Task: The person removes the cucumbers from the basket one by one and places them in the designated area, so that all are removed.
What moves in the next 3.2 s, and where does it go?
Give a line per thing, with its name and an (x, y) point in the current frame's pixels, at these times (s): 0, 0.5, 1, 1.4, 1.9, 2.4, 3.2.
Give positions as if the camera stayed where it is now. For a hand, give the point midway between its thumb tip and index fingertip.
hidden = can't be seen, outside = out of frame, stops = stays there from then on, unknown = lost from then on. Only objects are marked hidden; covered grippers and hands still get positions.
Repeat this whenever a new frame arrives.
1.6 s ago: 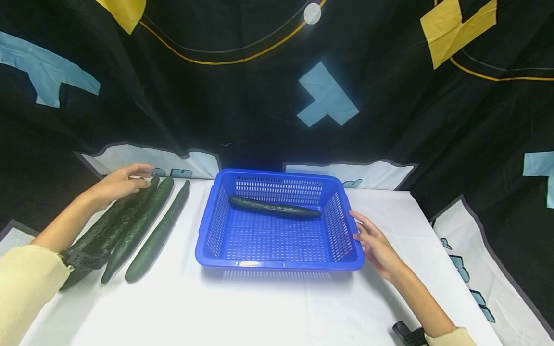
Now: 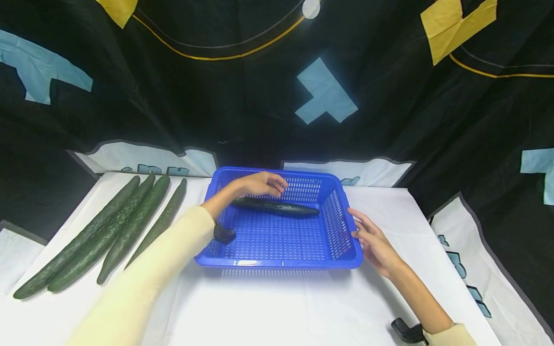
dark green cucumber: (274, 208) (275, 208) (281, 202) (281, 177) (243, 157) (173, 165) (88, 207)
left hand: (277, 192) (276, 206) (280, 200) (283, 174) (247, 150) (175, 159) (98, 185)

